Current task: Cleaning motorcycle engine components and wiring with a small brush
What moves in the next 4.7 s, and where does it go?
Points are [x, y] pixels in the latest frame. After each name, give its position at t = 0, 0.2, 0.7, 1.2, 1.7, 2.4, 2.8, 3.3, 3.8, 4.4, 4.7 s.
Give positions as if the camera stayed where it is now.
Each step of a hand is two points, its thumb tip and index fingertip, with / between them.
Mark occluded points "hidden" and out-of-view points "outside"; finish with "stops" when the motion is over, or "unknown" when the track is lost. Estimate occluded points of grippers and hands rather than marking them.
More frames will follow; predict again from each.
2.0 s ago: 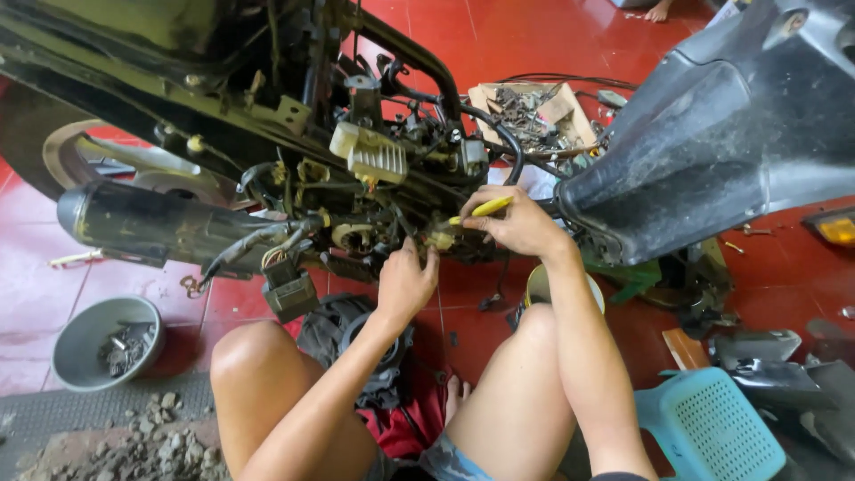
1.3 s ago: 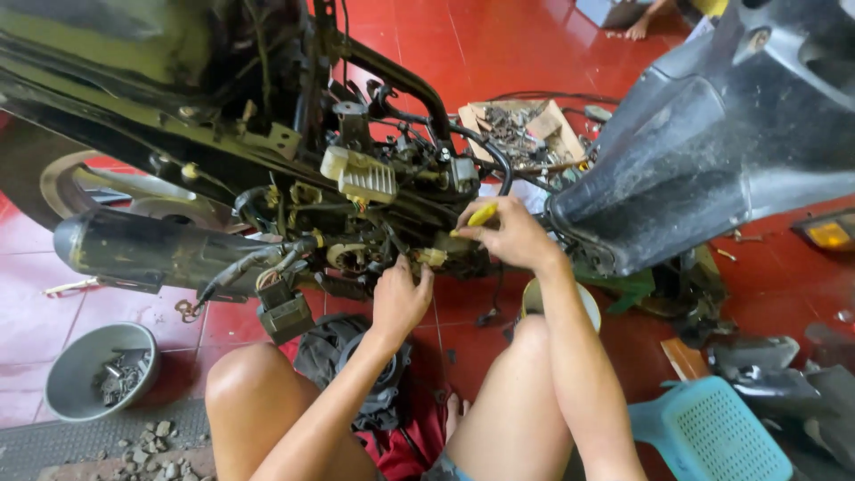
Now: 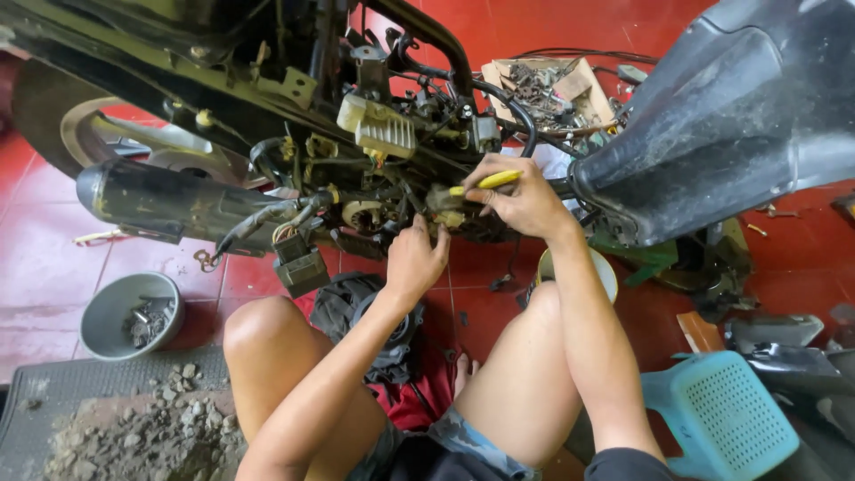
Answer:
small yellow-handled brush: [486, 183] [499, 175] [478, 181] [488, 183] [472, 184] [492, 179] [495, 172] [497, 178] [486, 191] [495, 174] [507, 186]
left hand: [443, 229]/[427, 234] [443, 228]/[424, 232] [439, 227]/[423, 225] [441, 230]/[423, 228] [441, 225]/[426, 228] [440, 227]/[422, 222] [449, 225]/[436, 220] [441, 230]/[439, 226] [458, 228]/[445, 236] [450, 210]/[435, 210] [462, 222]/[435, 213]
right hand: [466, 193]/[466, 190] [482, 194]/[486, 191] [457, 194]/[457, 188] [469, 197]/[474, 193] [456, 194]/[454, 187] [473, 193]/[478, 189] [476, 185]/[479, 182] [484, 198]/[481, 192] [466, 200]/[466, 196] [474, 185]/[478, 177] [492, 186]/[497, 185]

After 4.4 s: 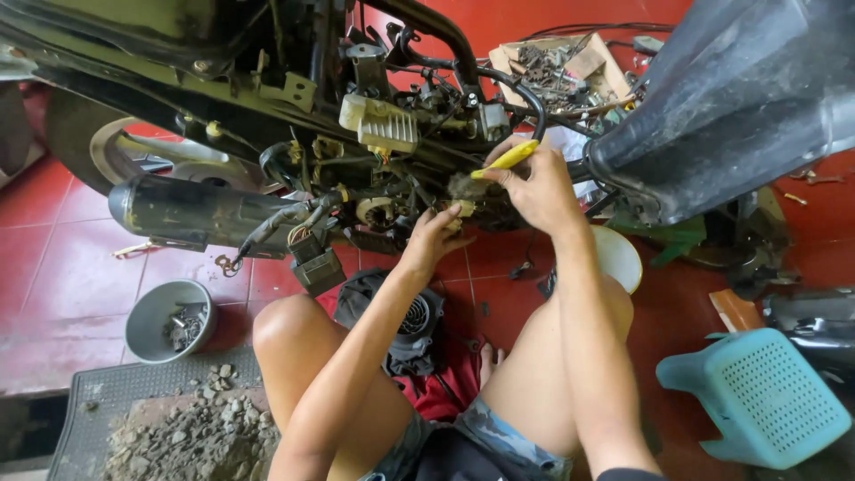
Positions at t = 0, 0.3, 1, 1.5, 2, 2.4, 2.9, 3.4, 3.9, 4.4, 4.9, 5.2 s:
small yellow-handled brush: [502, 162] [516, 174] [518, 174] [498, 177] [503, 175] [509, 180] [518, 171] [512, 180] [517, 178] [511, 176] [511, 175] [530, 178]
left hand: [460, 202]/[446, 203] [471, 213]/[446, 206] [439, 197]/[434, 180] [451, 199]/[452, 183] [460, 217]/[449, 181] [459, 215]/[449, 185] [455, 223]/[449, 189] [457, 223]/[449, 189] [456, 224]/[450, 187] [456, 225]/[450, 188] [450, 232]/[453, 201] [452, 221]/[450, 210]
right hand: [482, 174]/[485, 166] [500, 174]/[505, 173] [495, 189]/[503, 183] [469, 188]/[472, 181] [479, 191]/[483, 187] [484, 189]/[488, 186] [496, 188]/[500, 185] [480, 188]/[483, 186] [503, 193]/[510, 189] [488, 190]/[491, 183] [493, 190]/[497, 185] [505, 185]/[509, 179]

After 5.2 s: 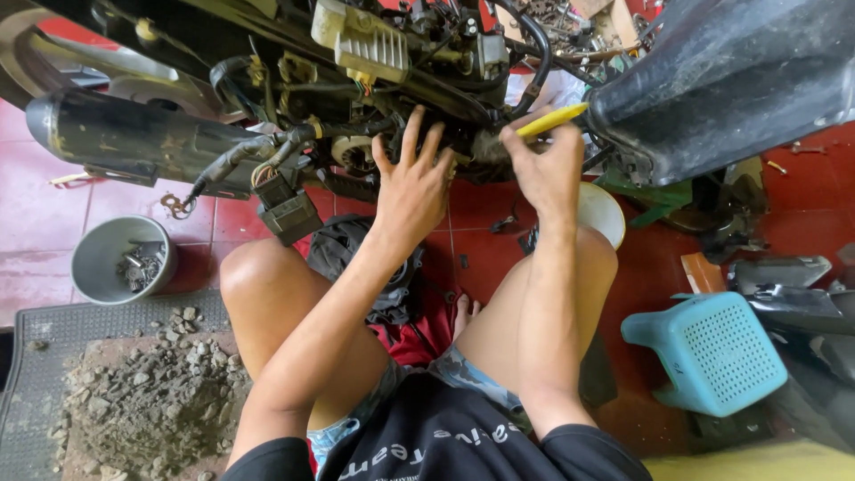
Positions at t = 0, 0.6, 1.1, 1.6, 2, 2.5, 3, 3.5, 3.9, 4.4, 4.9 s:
small yellow-handled brush: [536, 127] [541, 122] [545, 118] [545, 120] [545, 115] [521, 125] [511, 118] [511, 119] [502, 134] [505, 135] [497, 128]
left hand: [444, 172]/[442, 160] [428, 172]/[434, 169] [453, 192]/[465, 170] [450, 193]/[466, 164] [460, 160]/[463, 146] [437, 171]/[435, 120] [425, 185]/[439, 127] [438, 194]/[435, 126] stops
right hand: [507, 133]/[512, 127] [510, 125]/[518, 122] [514, 120]/[518, 116] [512, 121]/[519, 118] [510, 117]/[518, 115] [489, 132]/[497, 126] [475, 126]/[481, 120] [481, 129]/[488, 122] [477, 140]/[482, 132] [474, 136]/[479, 130] [468, 133]/[472, 129]

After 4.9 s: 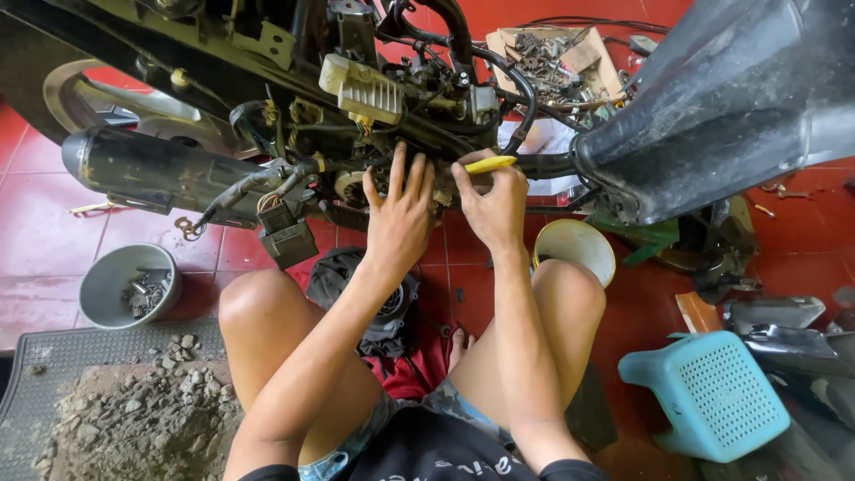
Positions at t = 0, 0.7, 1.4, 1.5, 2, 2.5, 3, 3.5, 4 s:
small yellow-handled brush: [482, 166] [483, 165] [482, 162] [465, 166] [476, 162] [469, 166] [473, 166] [470, 167] [471, 189]
left hand: [431, 223]/[427, 167] [437, 211]/[424, 159] [377, 159]/[363, 145] [380, 160]/[363, 147] [382, 158]/[370, 157] [383, 161]/[371, 159] [389, 160]/[375, 161] [393, 163]/[379, 164] [396, 170]/[384, 172]
right hand: [456, 169]/[460, 166] [451, 168]/[454, 163] [443, 159]/[445, 159] [427, 163]/[431, 163] [437, 168]/[441, 167] [436, 167]/[441, 164] [438, 167]/[445, 162] [441, 165]/[446, 164] [439, 178]/[446, 176]

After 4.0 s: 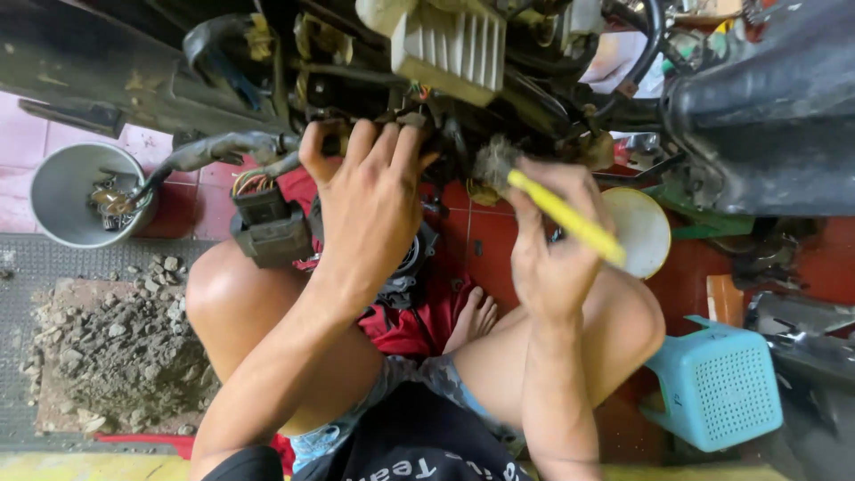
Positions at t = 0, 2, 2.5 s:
small yellow-handled brush: [554, 208] [563, 153] [599, 209]
left hand: [438, 145]/[417, 143] [317, 248]/[306, 233] [425, 209]/[412, 156]
right hand: [509, 183]/[515, 173] [514, 151]/[521, 132] [585, 204]/[547, 178]

